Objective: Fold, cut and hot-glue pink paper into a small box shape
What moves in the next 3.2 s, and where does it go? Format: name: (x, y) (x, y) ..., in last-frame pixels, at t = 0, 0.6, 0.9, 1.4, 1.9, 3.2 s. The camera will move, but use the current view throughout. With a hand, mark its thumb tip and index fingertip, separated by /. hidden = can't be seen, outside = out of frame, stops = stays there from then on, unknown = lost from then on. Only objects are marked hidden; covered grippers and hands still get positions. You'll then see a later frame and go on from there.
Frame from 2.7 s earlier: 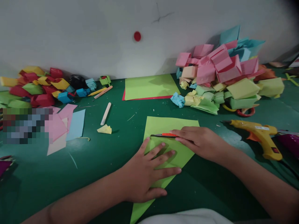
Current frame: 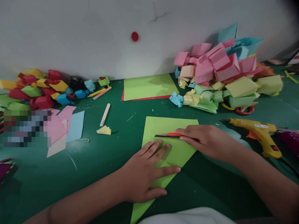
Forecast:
orange utility knife: (176, 134) (177, 135) (178, 135) (179, 136) (180, 136) (188, 137)
right hand: (183, 137)/(174, 132) (185, 138)/(175, 133) (185, 138)/(175, 133) (187, 138)/(177, 133) (189, 139)/(179, 134) (197, 140)/(186, 134)

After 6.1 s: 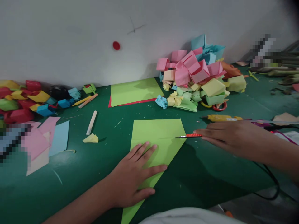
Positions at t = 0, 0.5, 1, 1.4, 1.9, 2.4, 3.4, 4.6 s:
large lime green paper sheet: (150, 154) (150, 150) (152, 148) (152, 148) (154, 150) (153, 145) (151, 154) (142, 149)
orange utility knife: (196, 135) (200, 134) (207, 133) (212, 134) (222, 126) (209, 126) (188, 126) (188, 126)
left hand: (153, 192)/(168, 167) (152, 187)/(166, 166) (151, 182)/(166, 165) (151, 183)/(166, 166) (137, 178)/(161, 171) (127, 157)/(143, 161) (131, 152)/(148, 149) (128, 142)/(129, 126)
right hand: (207, 137)/(196, 135) (212, 135)/(200, 133) (218, 134)/(206, 131) (223, 134)/(211, 132) (229, 133)/(215, 118) unknown

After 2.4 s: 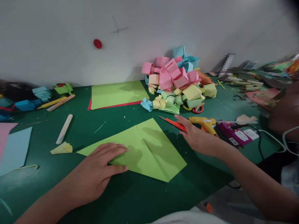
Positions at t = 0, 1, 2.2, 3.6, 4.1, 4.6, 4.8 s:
large lime green paper sheet: (138, 151) (136, 161) (127, 156) (133, 158) stops
lime green paper strip: hidden hidden (172, 153) (185, 158) stops
orange utility knife: (190, 129) (172, 130) (172, 130) hidden hidden hidden hidden
left hand: (108, 168)/(127, 171) (114, 162)/(133, 157) (111, 151)/(112, 132) (108, 182)/(120, 176) (122, 169)/(126, 170) stops

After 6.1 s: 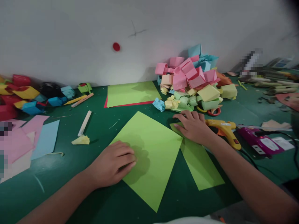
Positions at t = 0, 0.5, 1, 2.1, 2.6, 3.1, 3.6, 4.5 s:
lime green paper strip: (199, 160) (196, 157) (186, 153) (188, 156) (187, 157) (187, 158) (187, 161) (187, 161)
left hand: (134, 161)/(137, 162) (135, 160)/(137, 162) (135, 160)/(137, 162) (135, 161)/(137, 162) (134, 161)/(137, 162) (134, 159)/(138, 159) (133, 158)/(142, 147) (134, 178)/(144, 163)
right hand: (176, 124)/(176, 118) (175, 123)/(175, 118) (178, 121)/(175, 119) (177, 122)/(174, 114) (176, 122)/(175, 114) (176, 123)/(172, 122) (167, 135)/(166, 134) (175, 137)/(165, 139)

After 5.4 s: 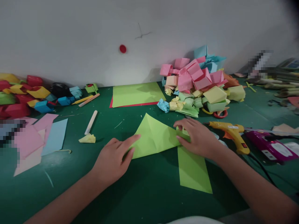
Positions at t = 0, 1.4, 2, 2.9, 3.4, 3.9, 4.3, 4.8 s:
left hand: (132, 148)/(138, 135) (140, 155)/(145, 148) (139, 154)/(143, 146) (139, 156)/(148, 148) (139, 156)/(148, 148) (140, 157)/(148, 148) (140, 156)/(148, 148) (139, 155)/(144, 150)
right hand: (179, 136)/(175, 130) (155, 154)/(150, 136) (150, 143)/(149, 129) (148, 139)/(148, 129) (148, 139)/(147, 128) (148, 139)/(148, 127) stops

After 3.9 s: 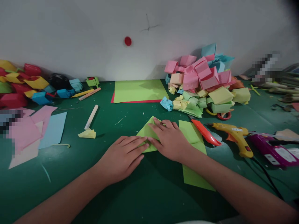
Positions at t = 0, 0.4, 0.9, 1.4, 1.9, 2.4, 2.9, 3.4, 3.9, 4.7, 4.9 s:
left hand: (142, 155)/(150, 146) (142, 154)/(150, 147) (140, 153)/(146, 149) (139, 152)/(146, 147) (138, 150)/(143, 145) (118, 144)/(133, 143) (99, 157)/(123, 156) (98, 162)/(123, 155) (107, 161)/(127, 157) (116, 161)/(132, 156) (112, 161)/(127, 158)

